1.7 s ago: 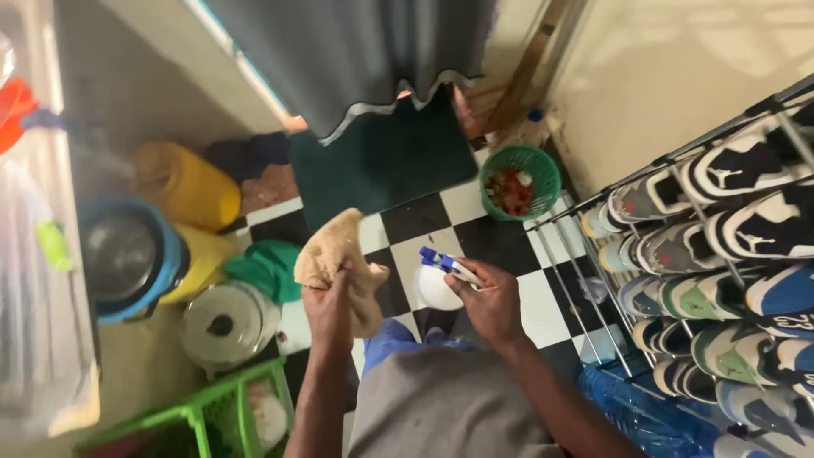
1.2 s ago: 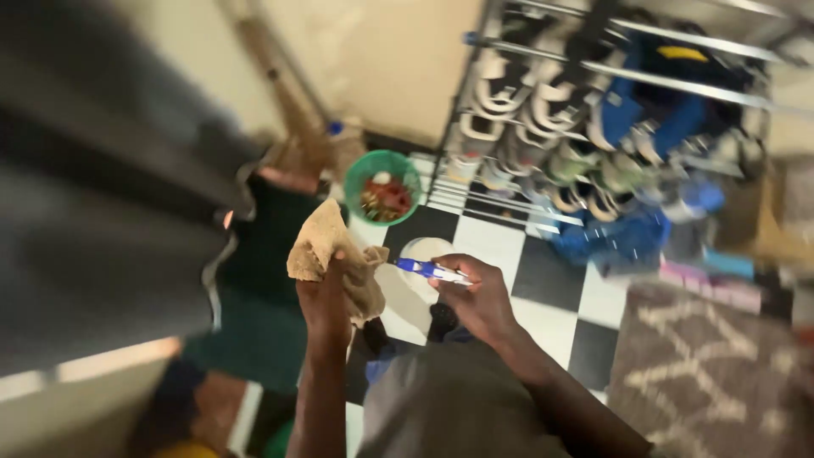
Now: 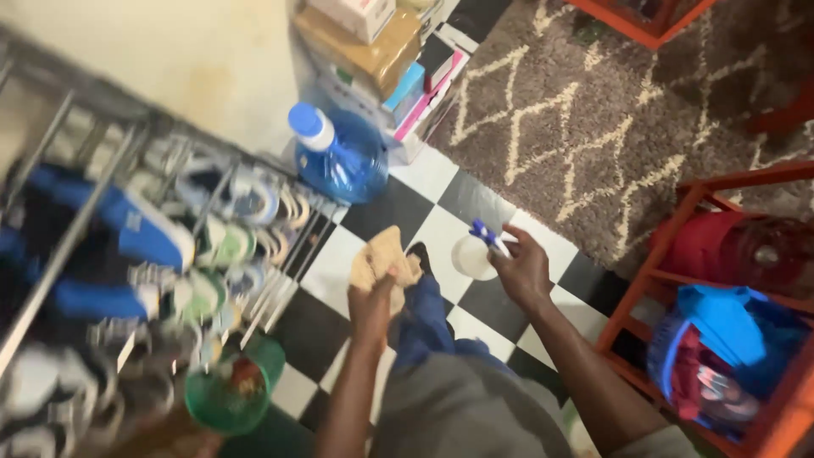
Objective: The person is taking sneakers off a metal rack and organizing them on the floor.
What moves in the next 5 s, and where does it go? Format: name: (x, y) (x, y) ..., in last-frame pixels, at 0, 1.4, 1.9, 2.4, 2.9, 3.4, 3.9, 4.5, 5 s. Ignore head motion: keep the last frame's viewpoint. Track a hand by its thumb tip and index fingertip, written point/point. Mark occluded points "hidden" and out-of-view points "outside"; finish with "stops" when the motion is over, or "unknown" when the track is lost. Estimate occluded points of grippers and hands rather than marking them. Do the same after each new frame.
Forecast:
beige cloth: (383, 263) (422, 131) (420, 125) (361, 117) (373, 111) (365, 174) (367, 187) (314, 187) (319, 192)
white spray bottle with blue nozzle: (477, 252) (420, 141) stops
left hand: (394, 272)/(383, 252) (428, 142)/(426, 132) (386, 115)/(382, 104) (347, 122)/(370, 99) (349, 128)/(369, 96) (352, 179)/(337, 127) (278, 138)/(361, 106) (240, 157)/(318, 118) (258, 168)/(316, 122)
right hand: (490, 258)/(503, 235) (457, 140)/(430, 159) (447, 142)/(450, 127) (376, 152)/(365, 132) (382, 145)/(375, 125) (435, 131)/(408, 126) (430, 140)/(409, 123) (438, 161)/(436, 141) (458, 157)/(399, 161)

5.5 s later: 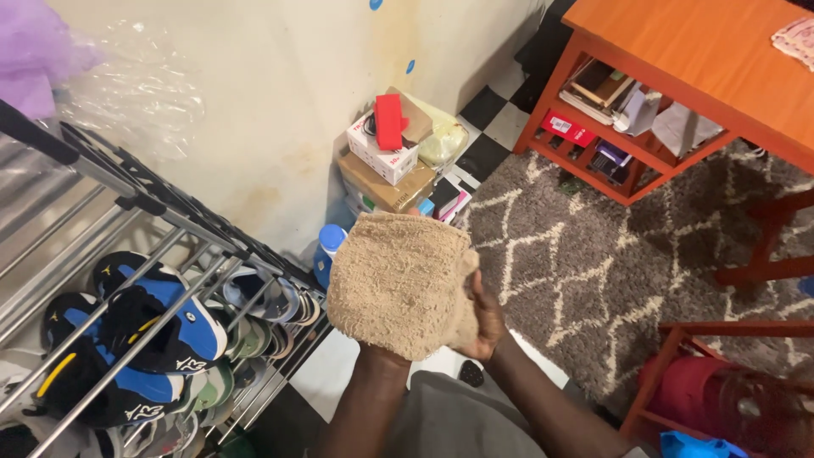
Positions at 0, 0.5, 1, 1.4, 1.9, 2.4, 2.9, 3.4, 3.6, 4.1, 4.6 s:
beige cloth: (401, 284) (401, 291) (440, 267) (401, 273) (449, 153) (391, 108) (384, 90) stops
left hand: (354, 259)/(395, 231) (337, 263)/(381, 231) (423, 275)/(415, 247) (386, 262)/(393, 259) (403, 178)/(397, 182) (428, 173)/(421, 178) (412, 176)/(407, 179) (292, 301)/(293, 293) (223, 410)/(223, 393) outside outside
right hand: (482, 275)/(427, 271) (491, 276)/(454, 268) (450, 275)/(428, 267) (424, 268)/(419, 267) (449, 157)/(445, 148) (411, 125)/(417, 114) (442, 152)/(450, 135) (361, 266)/(355, 247) (306, 344)/(294, 332) outside outside

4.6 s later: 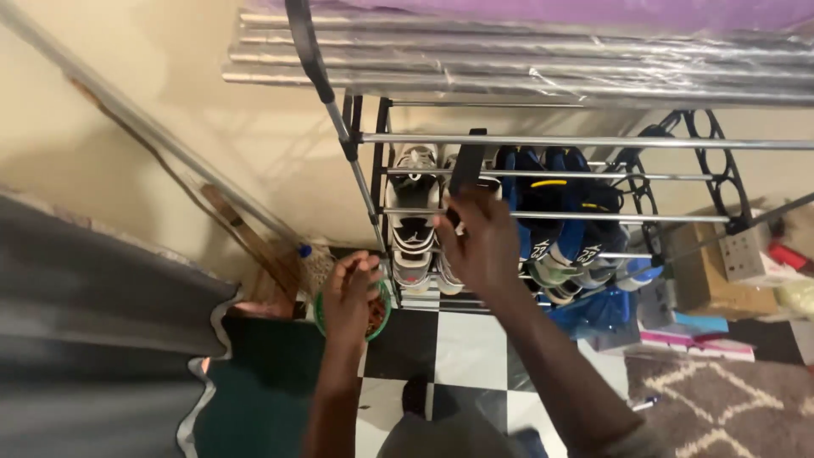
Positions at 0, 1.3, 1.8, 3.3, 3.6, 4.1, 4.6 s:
white spray bottle with blue nozzle: (642, 405) (642, 405) (642, 405) (677, 452) (715, 437) (721, 421) (620, 346)
black strap: (466, 172) (626, 374) outside outside stops
left hand: (362, 263)/(364, 256) (626, 414)/(620, 418) outside (655, 448)/(660, 447) (677, 430)/(686, 430) (675, 416)/(697, 406) (672, 414)/(678, 388)
right hand: (439, 220)/(450, 197) (618, 437)/(606, 425) outside outside (646, 442)/(649, 443) (642, 444)/(639, 446) (670, 432)/(668, 433)

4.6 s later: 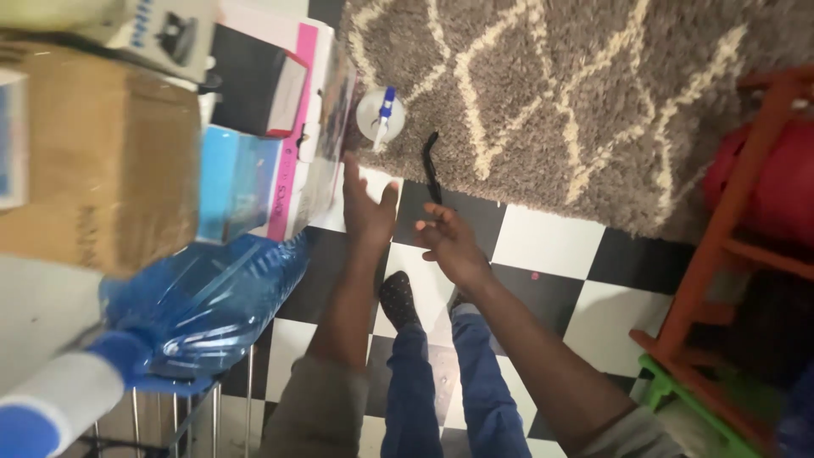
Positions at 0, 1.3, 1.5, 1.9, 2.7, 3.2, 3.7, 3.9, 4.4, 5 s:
right hand: (420, 230)/(427, 207) outside unknown

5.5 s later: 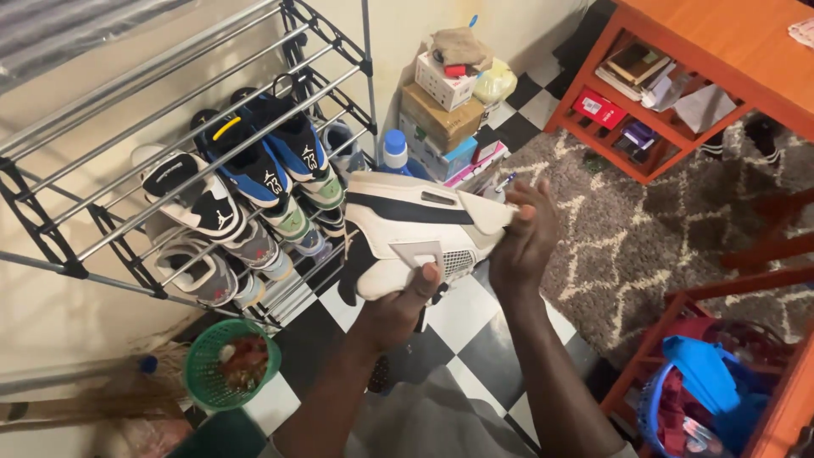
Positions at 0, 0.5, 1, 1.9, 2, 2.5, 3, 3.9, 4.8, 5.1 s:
white and black sneaker: (420, 235) (391, 218) (404, 227) (431, 231) (435, 232) (480, 235) (515, 250) (548, 248) (526, 241) (534, 241)
left hand: (433, 266)/(447, 268) (308, 225)/(387, 205) (271, 201)/(333, 185) (345, 221)/(356, 201) (348, 215)/(362, 196) (448, 242)/(433, 197) (524, 237)/(561, 209) (574, 146)/(573, 139) (542, 215)/(539, 212) (548, 214)/(545, 213)
right hand: (527, 209)/(510, 195) (385, 269)/(384, 220) (460, 246)/(495, 206) (535, 255)/(507, 260) (539, 253)/(511, 261) (561, 247)/(546, 243) (543, 257)/(517, 263) (561, 235)/(555, 240) (537, 243)/(540, 248) (544, 238)/(539, 240)

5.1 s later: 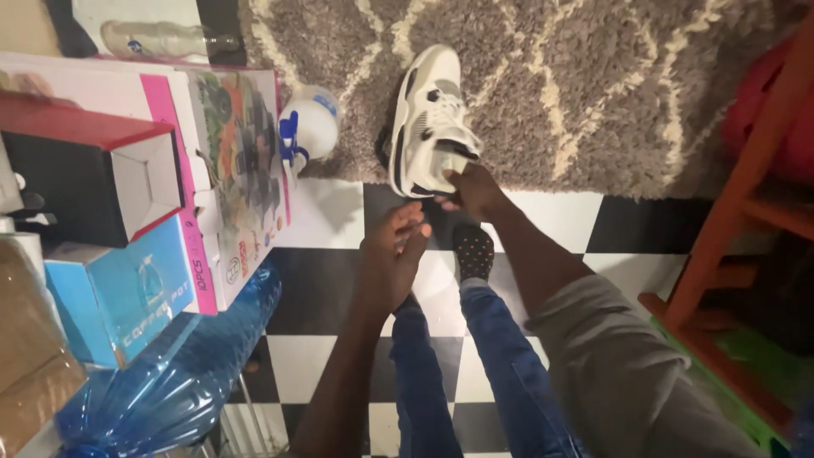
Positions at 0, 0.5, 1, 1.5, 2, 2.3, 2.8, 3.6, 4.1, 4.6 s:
white and black sneaker: (430, 123) (414, 183) stops
left hand: (427, 229)/(416, 205) (395, 283)/(382, 252) unknown
right hand: (449, 170)/(444, 173) (472, 246)/(475, 235) outside unknown

